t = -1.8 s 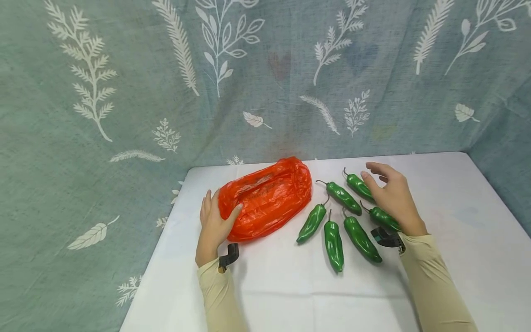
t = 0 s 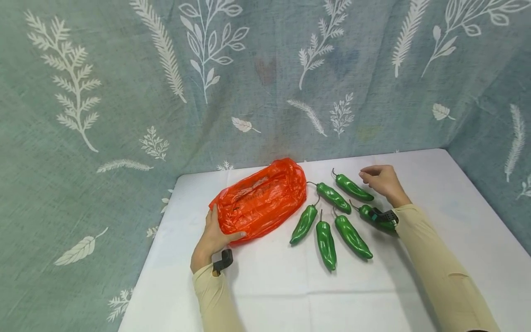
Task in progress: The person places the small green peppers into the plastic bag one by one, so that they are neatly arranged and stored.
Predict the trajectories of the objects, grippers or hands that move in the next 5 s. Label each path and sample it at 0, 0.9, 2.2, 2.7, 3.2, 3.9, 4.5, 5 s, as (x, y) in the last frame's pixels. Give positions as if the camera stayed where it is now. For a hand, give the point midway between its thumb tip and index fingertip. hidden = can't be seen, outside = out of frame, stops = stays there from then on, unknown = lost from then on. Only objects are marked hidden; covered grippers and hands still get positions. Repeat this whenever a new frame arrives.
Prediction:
small green pepper: (353, 188) (353, 188) (348, 189) (343, 186) (335, 184) (315, 183) (297, 184) (285, 186)
right hand: (349, 172) (348, 185) (345, 188) (341, 185) (333, 183) (313, 183) (296, 184) (283, 186)

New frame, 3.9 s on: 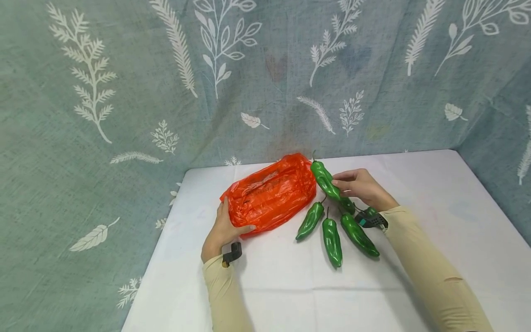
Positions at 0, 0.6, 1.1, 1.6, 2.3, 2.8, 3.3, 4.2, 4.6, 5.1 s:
small green pepper: (325, 180) (308, 180) (294, 182) (281, 186) (268, 193) (261, 197) (256, 199) (254, 200) (253, 203) (251, 205)
right hand: (321, 181) (304, 181) (292, 183) (277, 186) (264, 193) (257, 198) (251, 200) (249, 200) (248, 202) (246, 205)

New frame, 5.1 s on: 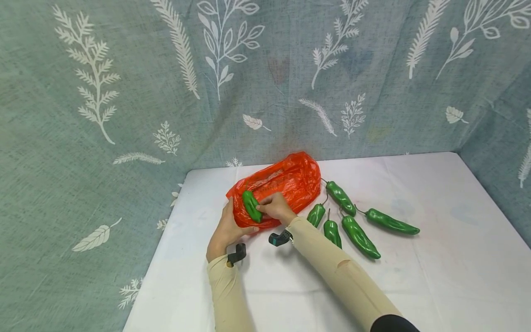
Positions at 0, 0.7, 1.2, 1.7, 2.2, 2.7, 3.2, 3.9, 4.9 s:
right hand: (248, 206) (247, 208) (248, 207) (252, 198) (257, 191) (283, 185) (319, 182) (360, 184) (371, 190)

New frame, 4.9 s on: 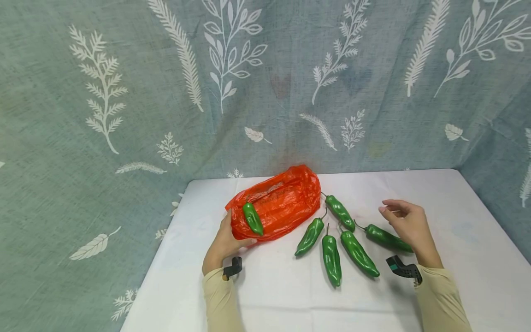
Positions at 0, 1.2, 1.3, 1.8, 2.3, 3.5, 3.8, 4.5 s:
small green pepper: (388, 239) (387, 238) (387, 238) (387, 237) (388, 230) (386, 226) (382, 224) (368, 218)
right hand: (370, 204) (368, 232) (369, 232) (377, 235) (380, 227) (382, 220) (380, 217) (364, 212)

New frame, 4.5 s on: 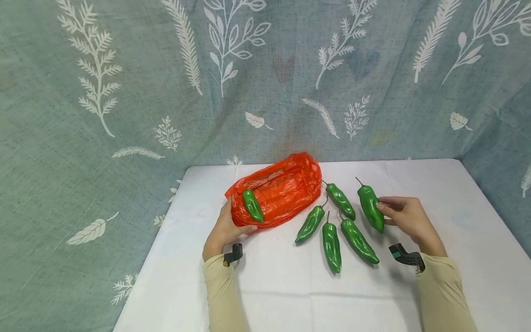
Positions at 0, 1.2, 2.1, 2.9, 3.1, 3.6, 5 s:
small green pepper: (372, 207) (324, 192) (300, 185) (284, 188) (282, 189) (277, 192) (266, 200)
right hand: (366, 202) (318, 187) (294, 180) (280, 184) (277, 185) (271, 187) (260, 195)

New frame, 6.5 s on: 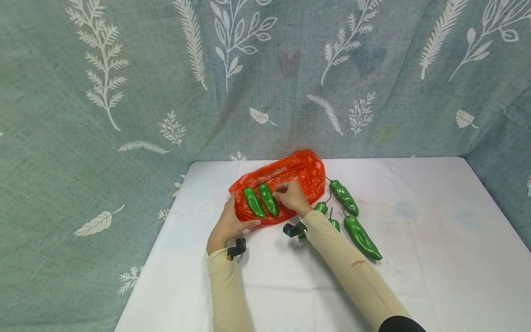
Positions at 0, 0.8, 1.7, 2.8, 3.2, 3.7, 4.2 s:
right hand: (264, 191) (270, 180) (319, 178) (352, 204) (352, 213) (350, 223) (347, 227)

